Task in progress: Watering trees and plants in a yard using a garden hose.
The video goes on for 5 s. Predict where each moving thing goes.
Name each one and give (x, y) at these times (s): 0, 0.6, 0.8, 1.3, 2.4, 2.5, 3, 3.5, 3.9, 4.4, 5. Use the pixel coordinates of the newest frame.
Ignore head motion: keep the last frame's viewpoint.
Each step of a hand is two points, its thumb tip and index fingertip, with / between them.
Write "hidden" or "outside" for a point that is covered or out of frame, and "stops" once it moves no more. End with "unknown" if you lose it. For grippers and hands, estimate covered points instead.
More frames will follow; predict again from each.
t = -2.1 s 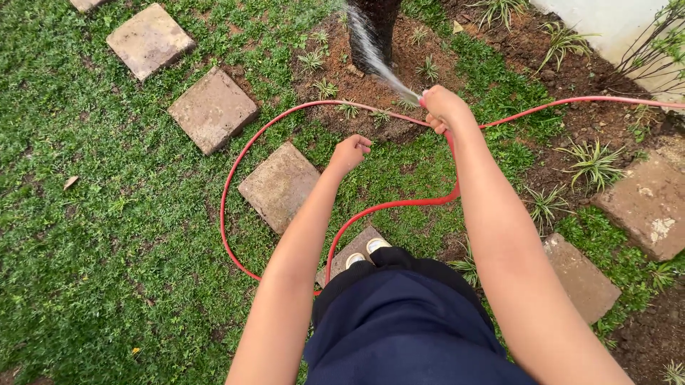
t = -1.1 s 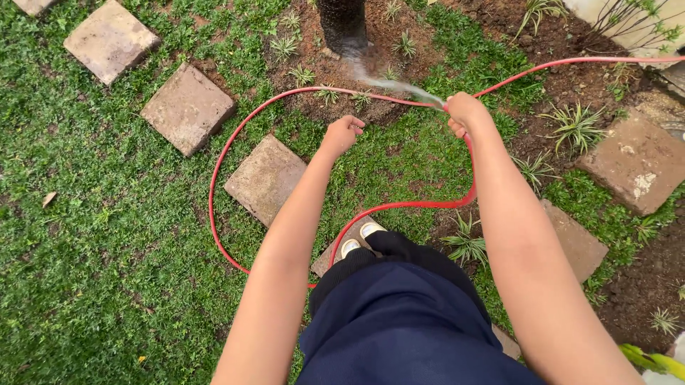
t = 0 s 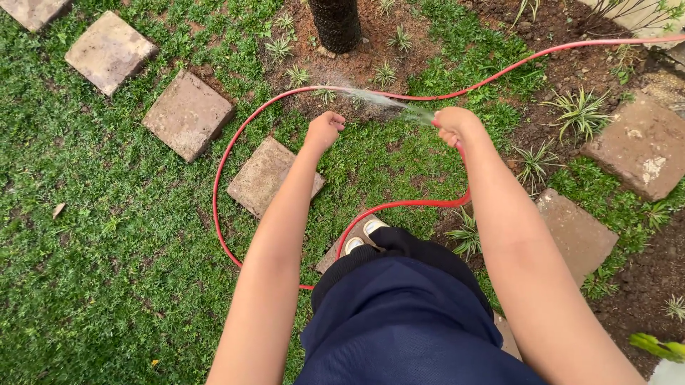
red garden hose: (415, 203) (419, 198) (420, 202) (419, 195) (388, 169) (390, 167) (387, 171) (394, 195) (392, 198) (376, 184) (395, 209)
left hand: (331, 127)/(342, 121) (345, 125)/(357, 115) (344, 119)/(356, 114) (348, 119)/(357, 114) (315, 126)/(326, 119) (317, 124)/(327, 116) (317, 130)/(327, 119) (317, 128)/(329, 124) (316, 134)/(328, 130) (311, 143)/(320, 131) (313, 141)/(324, 135)
right hand: (440, 117)/(435, 126) (472, 103)/(464, 110) (468, 99)/(463, 109) (472, 95)/(464, 105) (395, 66)/(397, 78) (399, 63)/(399, 75) (405, 66)/(406, 79) (430, 97)/(428, 112) (396, 121)/(399, 134) (371, 109)/(375, 123) (423, 139)/(424, 143)

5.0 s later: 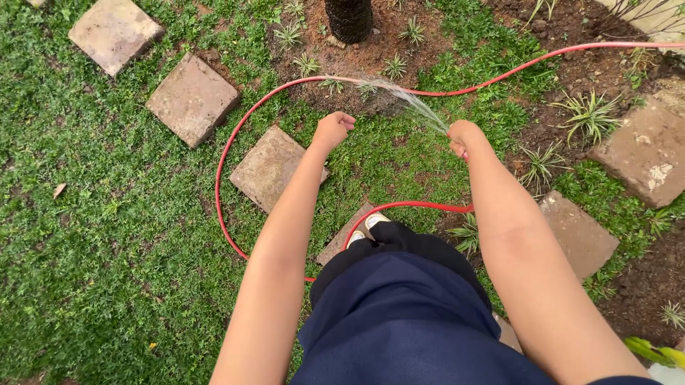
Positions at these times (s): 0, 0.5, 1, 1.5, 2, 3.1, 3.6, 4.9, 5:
red garden hose: (413, 203) (416, 193) (395, 183) (329, 196) (278, 264) (192, 288) (167, 270) (124, 215) (120, 218)
left hand: (341, 126)/(352, 122) (348, 128)/(359, 125) (334, 141)/(344, 132) (294, 172)/(304, 167) (219, 268)/(239, 248) (91, 338)/(100, 311) (72, 302)/(90, 283) outside/(20, 198) outside/(13, 198)
right hand: (449, 135)/(451, 140) (470, 106)/(476, 110) (403, 95)/(406, 101) (295, 148)/(298, 152) (210, 256)/(219, 255) (77, 327)/(84, 320) (54, 298)/(64, 295) (0, 200)/(9, 200) outside/(4, 201)

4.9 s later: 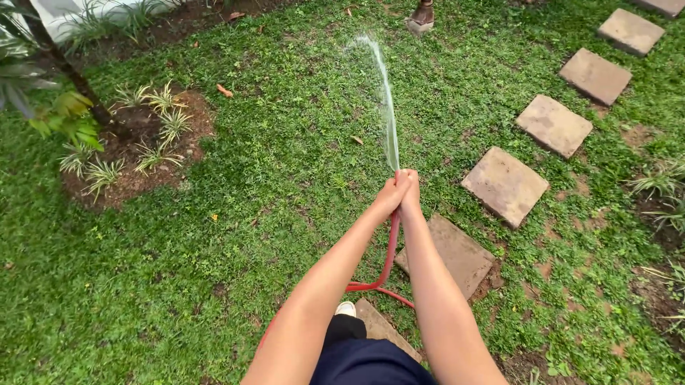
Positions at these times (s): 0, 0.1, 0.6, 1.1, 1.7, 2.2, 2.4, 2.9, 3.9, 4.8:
red garden hose: (383, 278) (381, 277) (357, 280) (337, 288) (355, 284) (369, 272) (369, 274) (349, 282) (382, 285) (367, 301)
left hand: (409, 177)/(401, 179) (408, 174)/(402, 177) (363, 174)/(360, 182) (312, 190)/(312, 199) (358, 182)/(358, 193) (393, 174)/(386, 180) (387, 172)/(380, 182) (345, 179)/(342, 190) (400, 200)/(388, 200) (395, 216)/(387, 222)
right hand: (400, 169)/(400, 172) (399, 166)/(399, 170) (355, 170)/(356, 174) (306, 191)/(308, 196) (356, 180)/(353, 182) (389, 167)/(386, 172) (383, 167)/(381, 172) (341, 176)/(339, 180) (349, 208)/(361, 207) (383, 203)/(377, 209)

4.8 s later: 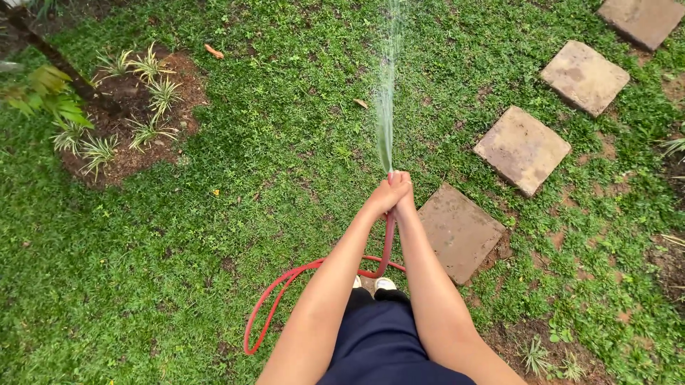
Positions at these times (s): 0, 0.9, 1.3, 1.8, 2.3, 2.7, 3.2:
red garden hose: (381, 271) (372, 288) (362, 292) (362, 283) (394, 280) (416, 285) (390, 266)
left hand: (411, 185)/(402, 189) (338, 206)/(340, 217) (329, 211)/(331, 223) (366, 198)/(366, 202) (463, 210)/(459, 205) (484, 212)/(472, 203) (417, 181)/(401, 179)
right hand: (398, 169)/(390, 175) (328, 194)/(331, 201) (314, 207)/(318, 213) (358, 187)/(356, 193) (455, 196)/(448, 199) (481, 196)/(465, 196) (405, 167)/(402, 170)

